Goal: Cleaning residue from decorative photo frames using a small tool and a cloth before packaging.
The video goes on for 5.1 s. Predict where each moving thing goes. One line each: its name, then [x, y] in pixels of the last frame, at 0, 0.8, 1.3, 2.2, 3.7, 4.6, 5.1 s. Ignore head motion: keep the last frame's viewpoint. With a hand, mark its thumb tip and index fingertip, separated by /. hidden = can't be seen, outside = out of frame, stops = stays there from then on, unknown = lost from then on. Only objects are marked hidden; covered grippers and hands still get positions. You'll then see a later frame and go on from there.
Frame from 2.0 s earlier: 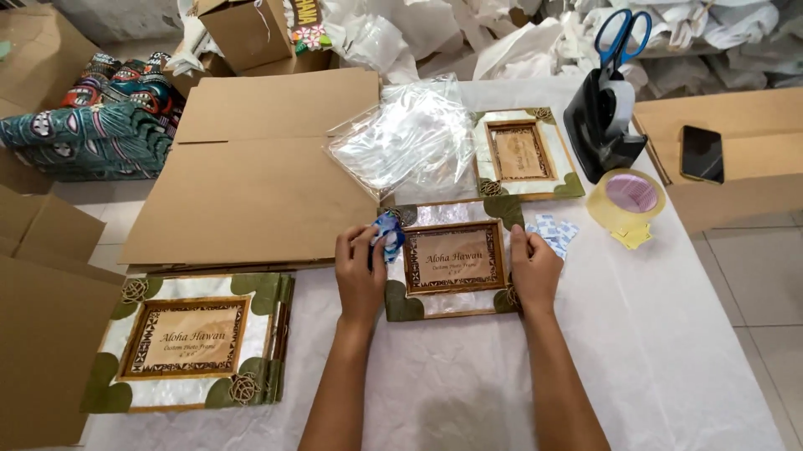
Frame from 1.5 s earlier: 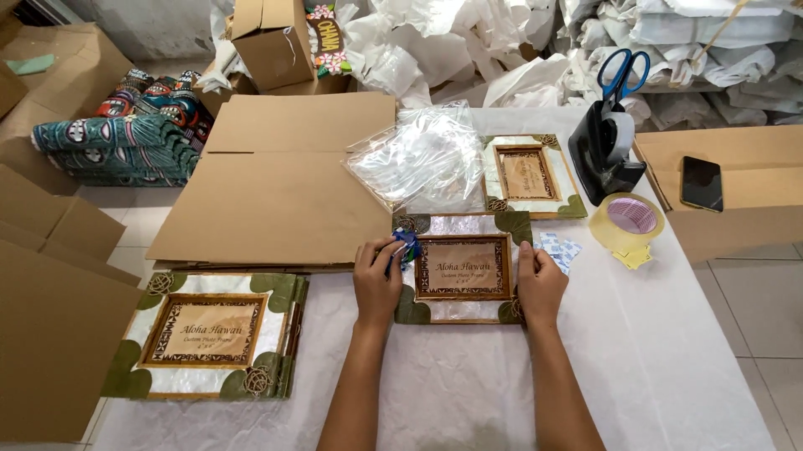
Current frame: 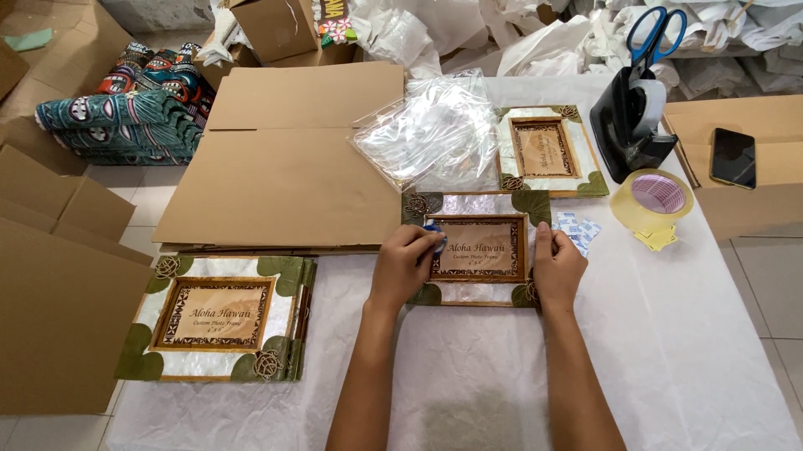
blue patterned cloth: [433, 237] [416, 233] [415, 236] [419, 249] [404, 259] [386, 271] [394, 267]
left hand: [435, 246]/[444, 240] [422, 236]/[426, 224] [416, 240]/[422, 228] [419, 261]/[426, 244] [405, 267]/[403, 246] [398, 265]/[378, 253] [394, 271]/[374, 242]

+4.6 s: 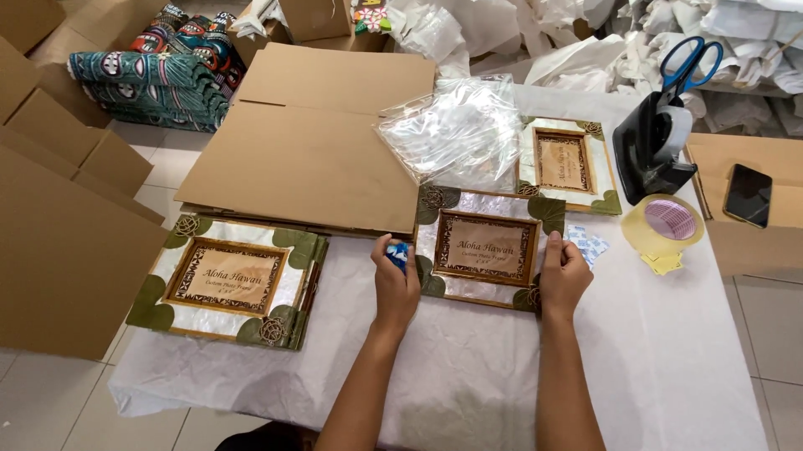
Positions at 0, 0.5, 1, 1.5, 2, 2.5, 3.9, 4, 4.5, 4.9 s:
blue patterned cloth: [398, 256] [406, 253] [411, 251] [440, 265] [427, 230] [418, 232] [424, 232] [432, 240] [428, 232] [438, 233]
left hand: [410, 252]/[393, 238] [405, 258]/[390, 226] [412, 256]/[423, 234] [443, 270]/[444, 262] [429, 231]/[433, 222] [425, 235]/[419, 218] [429, 239]/[432, 231] [438, 247]/[441, 237] [431, 238]/[431, 225] [431, 240]/[442, 228]

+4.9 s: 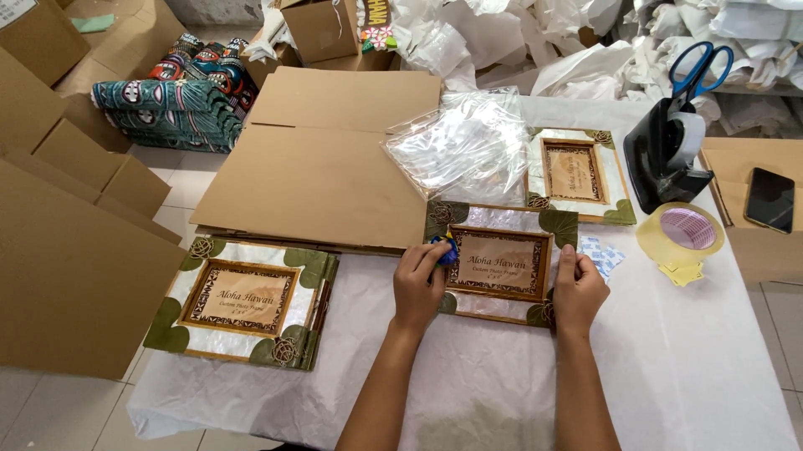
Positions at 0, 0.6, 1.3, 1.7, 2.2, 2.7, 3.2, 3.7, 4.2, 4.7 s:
blue patterned cloth: [445, 249] [443, 239] [435, 239] [457, 248] [448, 247] [435, 242] [433, 247] [452, 254] [442, 255] [430, 263]
left hand: [439, 257]/[450, 244] [443, 249]/[457, 232] [429, 249]/[438, 234] [449, 260]/[463, 250] [441, 258]/[454, 247] [433, 254]/[441, 241] [434, 256]/[437, 242] [449, 263]/[459, 253] [440, 266]/[447, 256] [430, 267]/[430, 265]

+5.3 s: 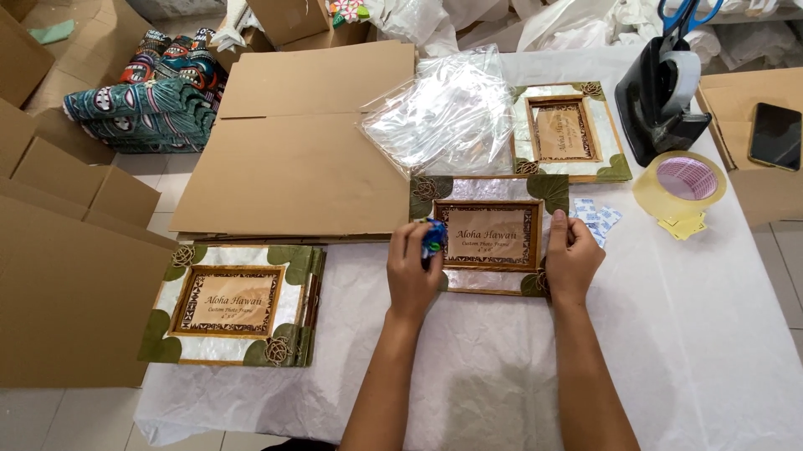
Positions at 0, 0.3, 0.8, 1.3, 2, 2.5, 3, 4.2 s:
blue patterned cloth: [433, 238] [419, 227] [436, 236] [429, 226] [423, 226] [420, 227] stops
left hand: [435, 247]/[432, 226] [411, 240]/[422, 219] [431, 249]/[441, 229] [418, 242]/[429, 214] [409, 241]/[427, 220] [413, 241]/[412, 213] [410, 236]/[418, 214] [421, 229]/[421, 216]

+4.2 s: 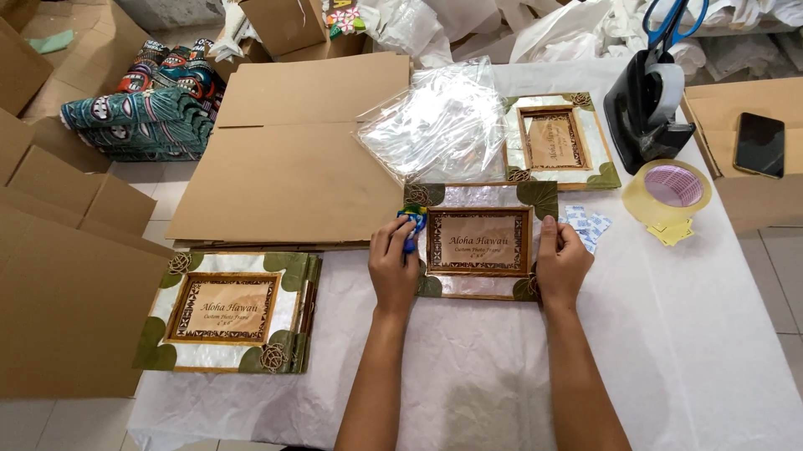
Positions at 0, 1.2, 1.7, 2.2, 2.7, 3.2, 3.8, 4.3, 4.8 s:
blue patterned cloth: [410, 229] [411, 241] [413, 244] [429, 248] [422, 246] [413, 244] [410, 240] [417, 269] [401, 256]
left hand: [416, 235]/[415, 223] [411, 247]/[417, 230] [411, 252]/[419, 236] [427, 259]/[434, 240] [423, 257]/[426, 240] [416, 254]/[421, 240] [411, 250]/[415, 236] [418, 279]/[425, 265] [406, 265]/[410, 249]

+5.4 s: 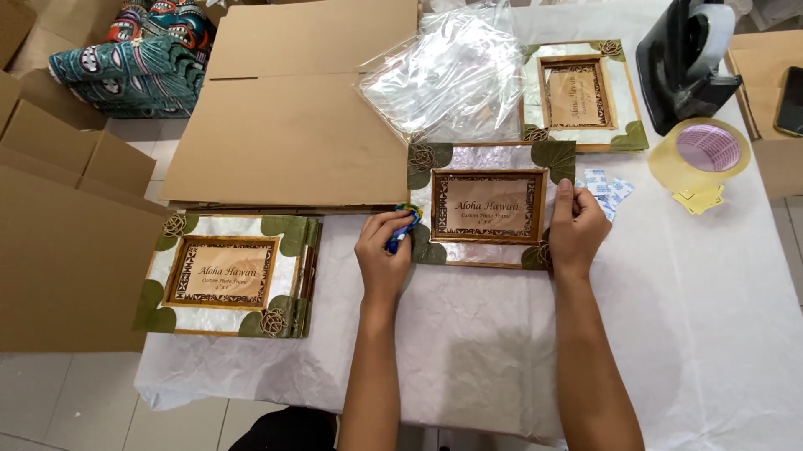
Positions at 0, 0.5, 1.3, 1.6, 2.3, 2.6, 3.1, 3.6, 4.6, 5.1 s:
blue patterned cloth: [404, 225] [403, 245] [407, 177] [409, 196] [429, 156] [466, 148] [445, 149] [517, 155] [503, 229] [506, 212]
left hand: [404, 231]/[414, 218] [406, 247]/[416, 240] [407, 202]/[414, 172] [404, 219]/[414, 190] [433, 184]/[438, 145] [482, 175]/[490, 148] [445, 173]/[452, 138] [530, 187]/[541, 154] [405, 200]/[412, 215] [406, 200]/[412, 218]
right hand: [567, 181]/[556, 205] [568, 181]/[556, 204] [568, 179]/[554, 202] [567, 180]/[553, 203] [578, 182]/[557, 209] [573, 183]/[554, 210] [572, 182]/[553, 209] [572, 181]/[553, 207] [552, 186]/[557, 181] [512, 217]/[509, 207]

